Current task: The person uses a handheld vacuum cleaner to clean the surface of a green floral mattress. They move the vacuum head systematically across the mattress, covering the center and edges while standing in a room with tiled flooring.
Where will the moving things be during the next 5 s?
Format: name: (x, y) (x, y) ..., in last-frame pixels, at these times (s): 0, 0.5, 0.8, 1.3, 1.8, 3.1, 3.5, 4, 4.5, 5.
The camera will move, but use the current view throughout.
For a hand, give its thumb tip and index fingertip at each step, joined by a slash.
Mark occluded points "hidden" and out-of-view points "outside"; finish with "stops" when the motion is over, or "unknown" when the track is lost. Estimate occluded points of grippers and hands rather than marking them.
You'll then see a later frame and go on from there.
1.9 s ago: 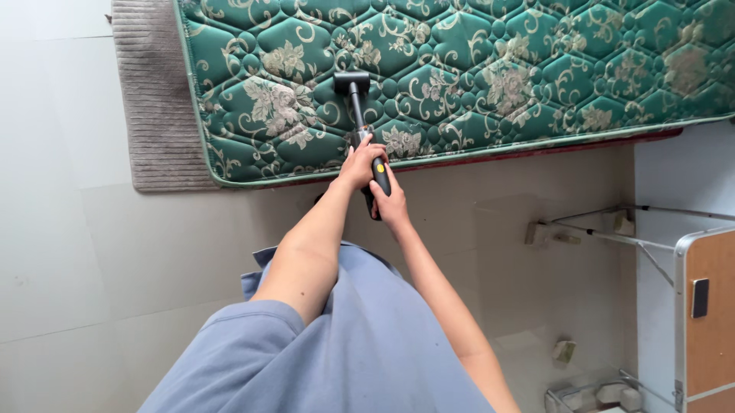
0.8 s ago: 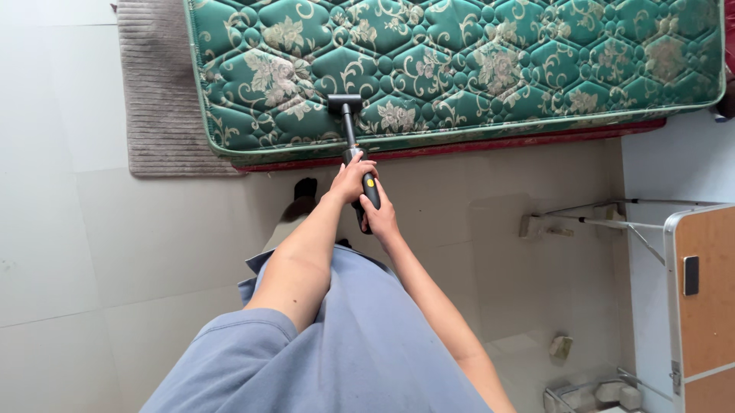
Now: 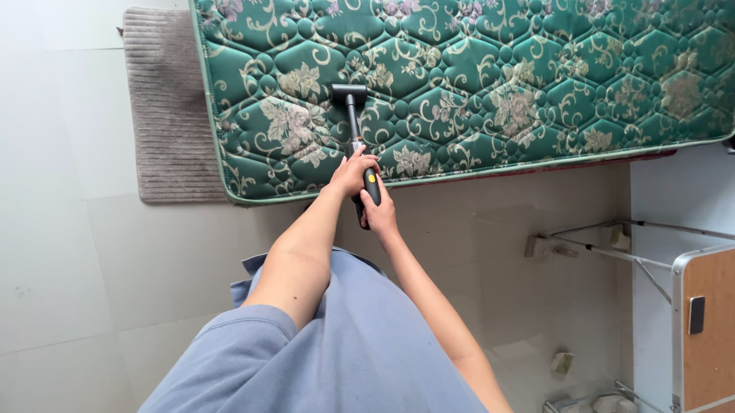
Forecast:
black handheld vacuum cleaner: (359, 157) (360, 160) (361, 183) (360, 203) (357, 200) (358, 169) (365, 154) (368, 161) (364, 190) (365, 155)
left hand: (369, 182)/(376, 174) (372, 184)/(378, 177) (374, 206)/(379, 199) (369, 223)/(376, 213) (368, 217)/(374, 210) (367, 184)/(371, 184) (381, 176)/(379, 170) (382, 175)/(383, 172) (377, 207)/(379, 203) (377, 168)/(379, 167)
right hand: (363, 193)/(375, 173) (364, 197)/(377, 177) (366, 221)/(379, 200) (365, 241)/(376, 218) (363, 236)/(373, 215) (428, 193)/(408, 183) (386, 176)/(390, 163) (403, 197)/(409, 182) (398, 176)/(402, 157) (392, 167)/(394, 142)

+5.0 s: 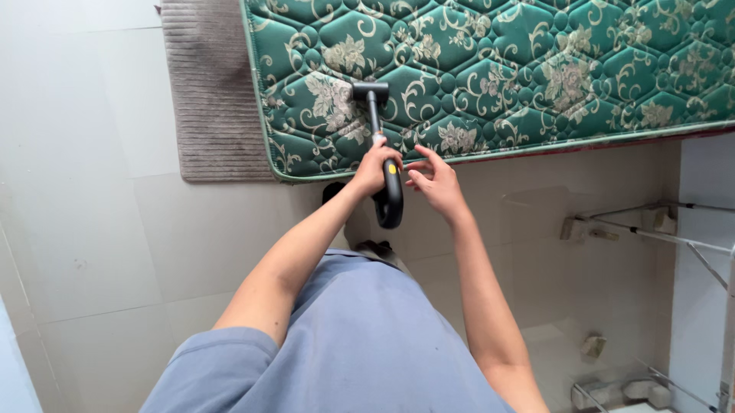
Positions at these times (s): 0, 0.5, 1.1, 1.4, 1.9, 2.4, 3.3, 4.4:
black handheld vacuum cleaner: (381, 154) (379, 174) (399, 171) (396, 169) (386, 157) (379, 158) (373, 194) (364, 192)
left hand: (394, 167)/(397, 166) (392, 194)/(394, 191) (413, 185)/(415, 183) (411, 189)/(415, 187) (402, 178)/(402, 173) (396, 178)/(400, 174) (388, 214)/(392, 208) (377, 217)/(383, 212)
right hand: (408, 174)/(412, 144) (470, 141)/(494, 144) (404, 220)/(417, 189) (405, 212)/(410, 189) (389, 197)/(405, 171) (390, 198)/(403, 167) (384, 241)/(396, 209) (370, 241)/(383, 209)

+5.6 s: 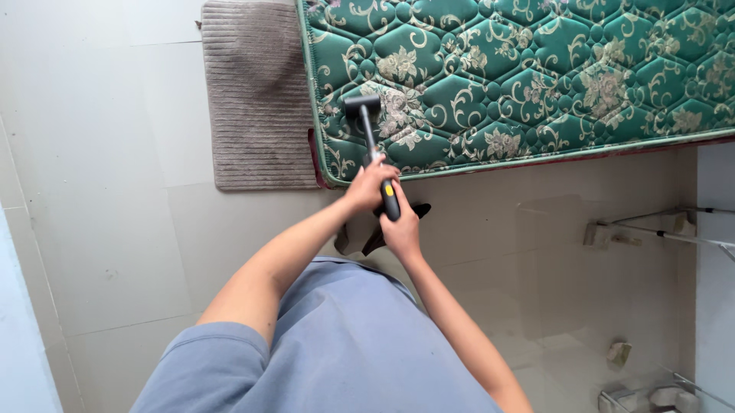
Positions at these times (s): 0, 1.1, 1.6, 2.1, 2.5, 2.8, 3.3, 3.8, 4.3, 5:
black handheld vacuum cleaner: (378, 168) (378, 163) (380, 220) (365, 182) (366, 222) (365, 237) (361, 237) (365, 242) (368, 245) (365, 276)
left hand: (390, 189)/(394, 184) (390, 182)/(395, 177) (397, 245)/(402, 239) (384, 200)/(385, 193) (384, 236)/(386, 231) (383, 252)/(384, 246) (378, 251)/(381, 244) (379, 262)/(384, 257) (377, 268)/(383, 265) (374, 303)/(379, 301)
right hand: (385, 214)/(395, 180) (386, 208)/(395, 174) (396, 271)/(405, 237) (380, 229)/(385, 192) (384, 273)/(388, 237) (382, 285)/(388, 254) (375, 283)/(384, 257) (378, 291)/(387, 266) (374, 292)/(388, 269) (369, 328)/(383, 305)

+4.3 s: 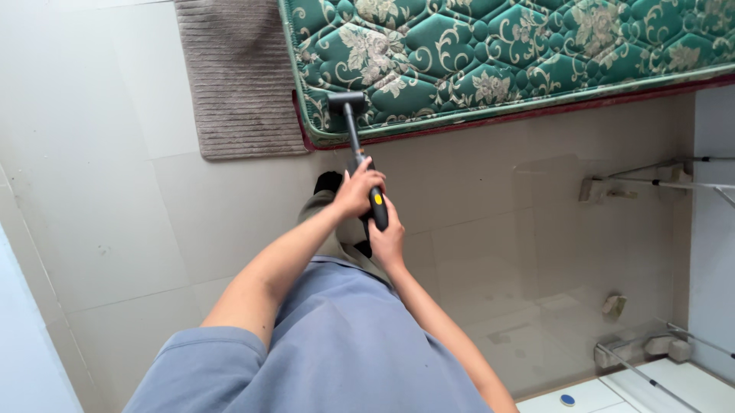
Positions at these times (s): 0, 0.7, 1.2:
black handheld vacuum cleaner: (363, 172) (362, 205) (354, 166)
left hand: (374, 198)/(381, 194) (374, 233)/(379, 230) (367, 192)/(373, 187)
right hand: (371, 217)/(384, 194) (368, 254)/(382, 231) (360, 212)/(375, 190)

